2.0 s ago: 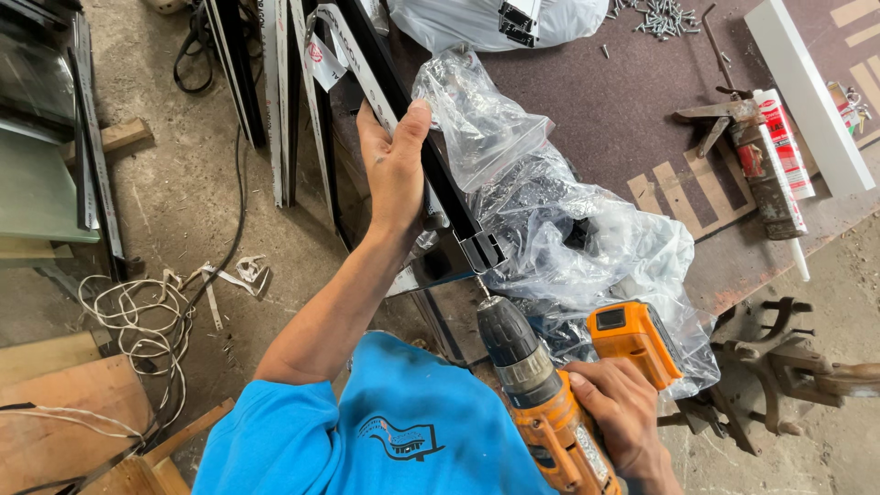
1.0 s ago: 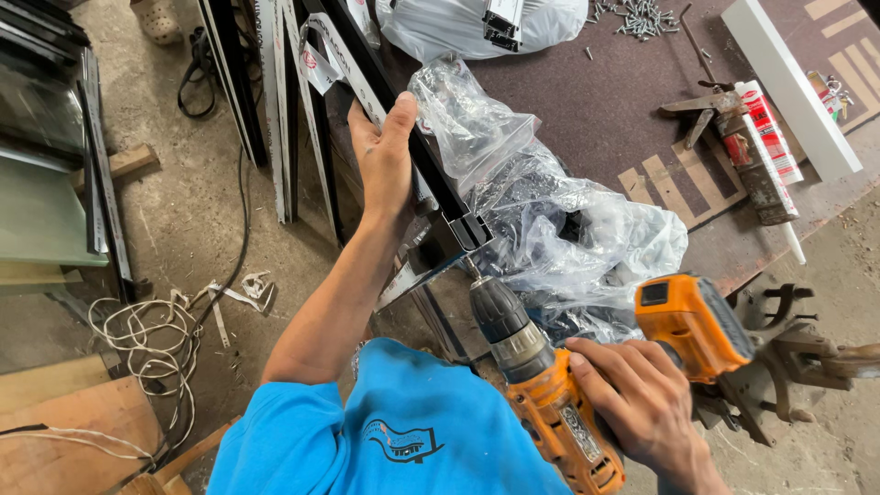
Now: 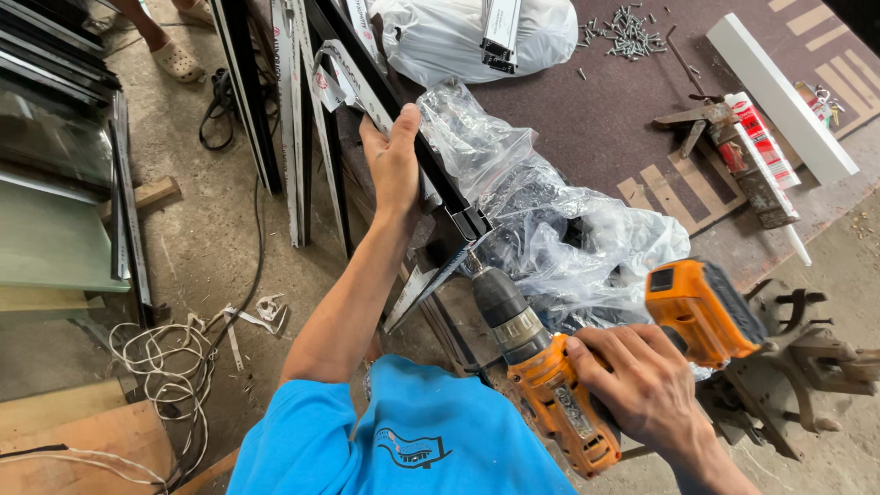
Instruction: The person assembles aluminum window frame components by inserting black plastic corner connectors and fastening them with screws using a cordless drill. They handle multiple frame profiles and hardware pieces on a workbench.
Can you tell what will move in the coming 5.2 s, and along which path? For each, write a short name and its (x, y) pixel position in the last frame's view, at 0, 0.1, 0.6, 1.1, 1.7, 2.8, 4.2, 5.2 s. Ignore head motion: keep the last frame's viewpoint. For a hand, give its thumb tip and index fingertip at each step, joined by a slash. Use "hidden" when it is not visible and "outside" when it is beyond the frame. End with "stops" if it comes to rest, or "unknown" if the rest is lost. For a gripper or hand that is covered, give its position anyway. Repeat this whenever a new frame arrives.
orange cordless drill: (591, 368) (598, 371) (601, 368) (599, 374) (742, 336) (687, 156) (687, 156) hidden
assembled black aluminum window frame: (399, 165) (397, 164) (398, 160) (397, 156) (395, 170) (359, 184) (436, 368) outside
left hand: (408, 111)/(395, 102) (406, 107)/(394, 98) (404, 107)/(391, 96) (405, 110)/(391, 101) (420, 174)/(417, 167) (414, 235)/(381, 179) (297, 313)/(297, 275) outside
right hand: (580, 370)/(570, 341) (591, 369)/(571, 344) (591, 369)/(572, 346) (593, 376)/(573, 348) (711, 322)/(750, 322) (690, 196)/(760, 164) outside/(511, 461) outside

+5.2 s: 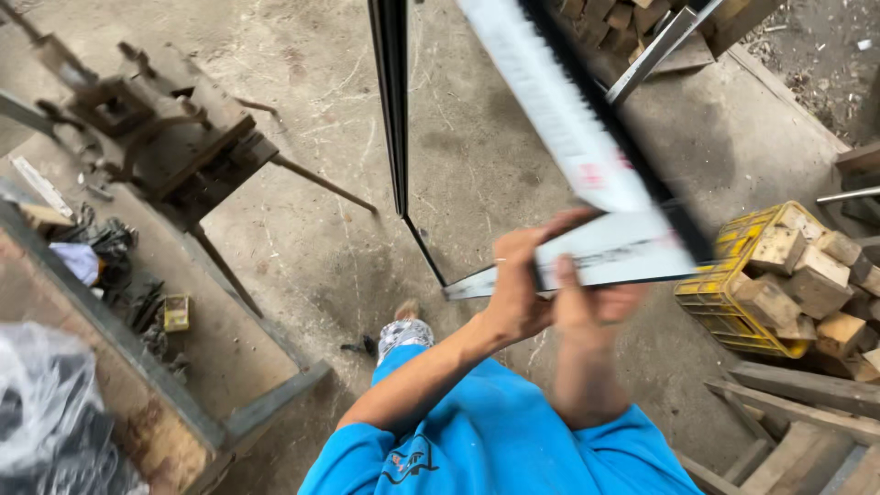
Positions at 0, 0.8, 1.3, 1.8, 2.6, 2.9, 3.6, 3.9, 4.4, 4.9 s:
assembled black aluminum window frame: (536, 179) outside outside outside outside outside hidden hidden hidden hidden
left hand: (563, 287)/(544, 235) outside unknown
right hand: (561, 250)/(597, 214) outside outside outside outside outside (475, 133)/(459, 140) (429, 160)/(418, 157) (389, 452)/(374, 460) (310, 473)/(298, 467)

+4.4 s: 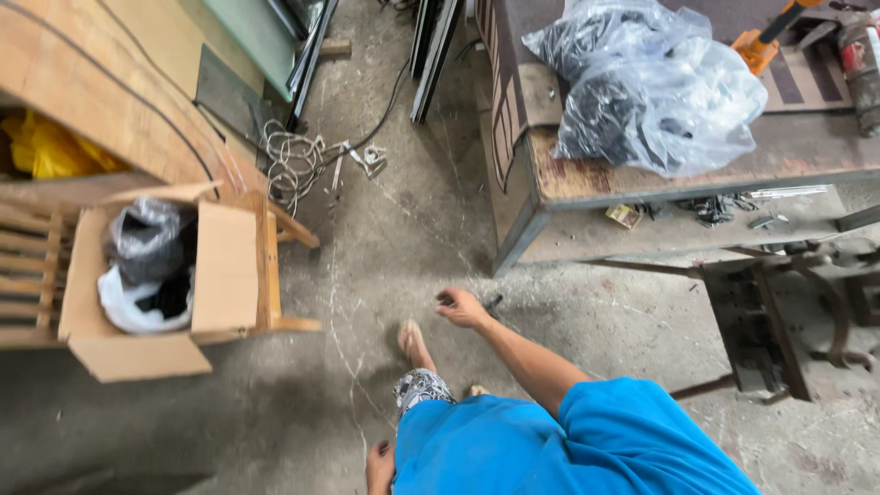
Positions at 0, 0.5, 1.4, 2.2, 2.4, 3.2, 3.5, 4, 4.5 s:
left hand: (399, 426)/(386, 423) (332, 259)/(324, 267) (375, 77)/(369, 86) outside outside outside outside outside outside
right hand: (428, 310)/(431, 294) (458, 246)/(466, 240) (449, 9)/(453, 3) (538, 9)/(543, 8) (538, 13)/(543, 11) (541, 19)/(544, 21) (541, 17)/(544, 19) outside outside

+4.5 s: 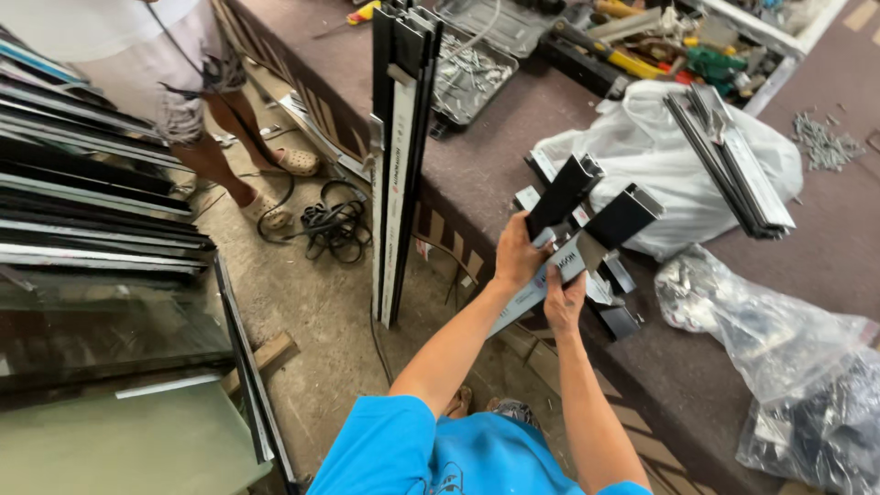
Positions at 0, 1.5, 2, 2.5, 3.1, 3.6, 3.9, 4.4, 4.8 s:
long black grooved aluminum profile: (536, 227) (541, 250) (617, 310) (645, 354) (644, 338) (617, 336) stops
long wide aluminum profile with white film: (561, 268) (559, 291) (630, 356) (681, 418) (702, 420) (709, 431) stops
left hand: (560, 230)/(533, 197) (564, 257)/(537, 226) (610, 336)/(619, 303) (627, 324)/(627, 328) (643, 289)/(647, 305) (573, 381)/(563, 368) (505, 408)/(493, 429) outside (555, 466)/(547, 465)
right hand: (549, 251)/(563, 237) (556, 274)/(558, 264) (630, 356)/(626, 339) (676, 420)/(682, 401) (679, 406)/(695, 395) (697, 463)/(729, 450) (707, 488)/outside outside outside/(645, 489)

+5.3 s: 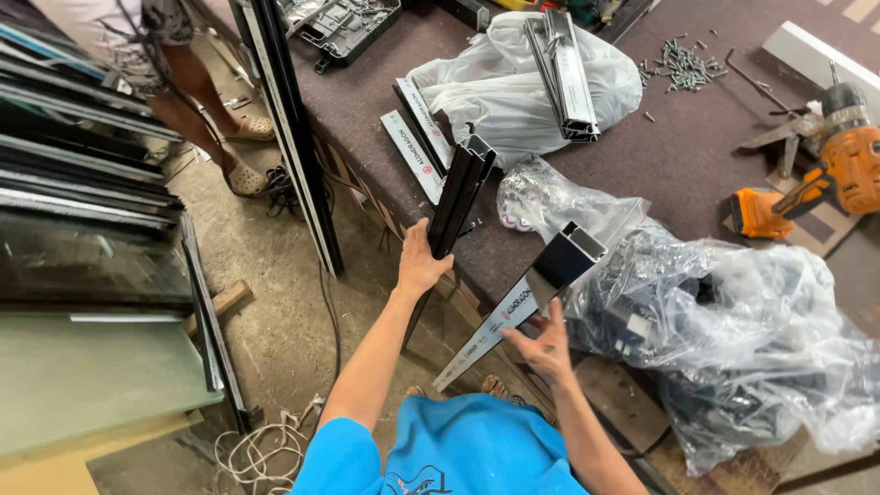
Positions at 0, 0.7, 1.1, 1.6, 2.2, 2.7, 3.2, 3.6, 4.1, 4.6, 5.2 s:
long black grooved aluminum profile: (447, 227) (424, 208) (426, 218) (432, 211) (405, 191) (407, 189) (400, 193) stops
long wide aluminum profile with white film: (520, 302) (520, 302) (525, 311) (530, 317) (509, 295) (507, 295) (506, 285) (508, 264) (505, 277) (510, 271) (513, 271)
left hand: (456, 250)/(426, 209) (387, 258)/(394, 194) (431, 243)/(393, 206) (441, 239)/(426, 211) (418, 220)/(405, 192) (423, 232)/(392, 188) (506, 318)/(486, 249) (525, 284)/(501, 241) (520, 291)/(499, 257) stops
right hand: (503, 327)/(539, 290) (514, 333)/(551, 282) (505, 339)/(519, 308) (510, 319)/(522, 312) (491, 299)/(508, 297) (483, 304)/(505, 299) (484, 311)/(500, 295) (478, 297)/(498, 268) (477, 315)/(492, 282) stops

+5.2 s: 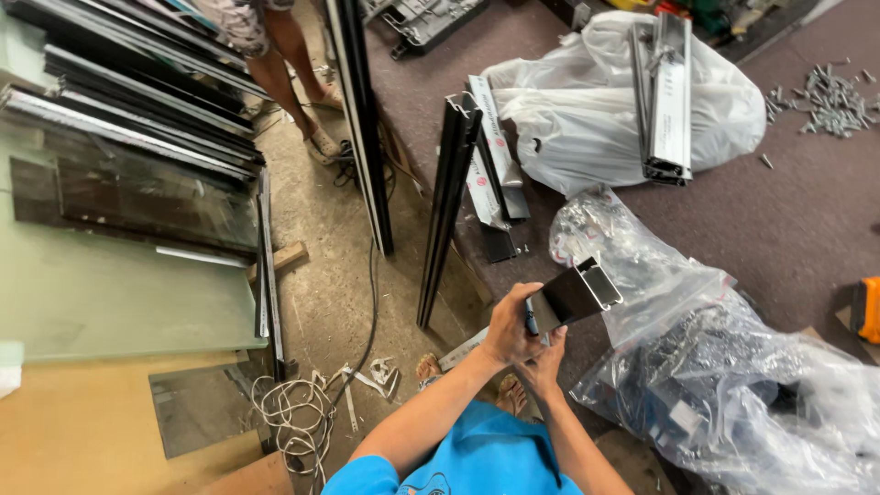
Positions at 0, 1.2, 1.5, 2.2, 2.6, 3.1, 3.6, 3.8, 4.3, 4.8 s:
long wide aluminum profile with white film: (547, 309) (532, 314) (523, 314) (534, 319) (542, 317) (547, 318) (540, 304) (538, 300) (527, 302) (527, 302)
short aluminum profile with white film: (484, 195) (484, 195) (484, 195) (484, 195) (484, 195) (484, 195) (497, 176) (553, 162) (453, 277) (411, 341)
left hand: (560, 328)/(539, 285) (556, 330)/(530, 288) (549, 333)/(520, 288) (555, 326)/(527, 287) (561, 330)/(534, 287) (570, 334)/(542, 286) (570, 316)/(537, 272) (571, 317)/(540, 265) (489, 380)/(483, 315) (422, 369)/(433, 371)
right hand: (498, 340)/(525, 304) (495, 349)/(512, 321) (496, 353)/(514, 316) (563, 196)/(571, 175) (491, 196)/(517, 163) (488, 225)/(505, 207) (511, 216)/(514, 184) (610, 206)/(589, 171) (532, 405)/(528, 343) (435, 377)/(431, 366)

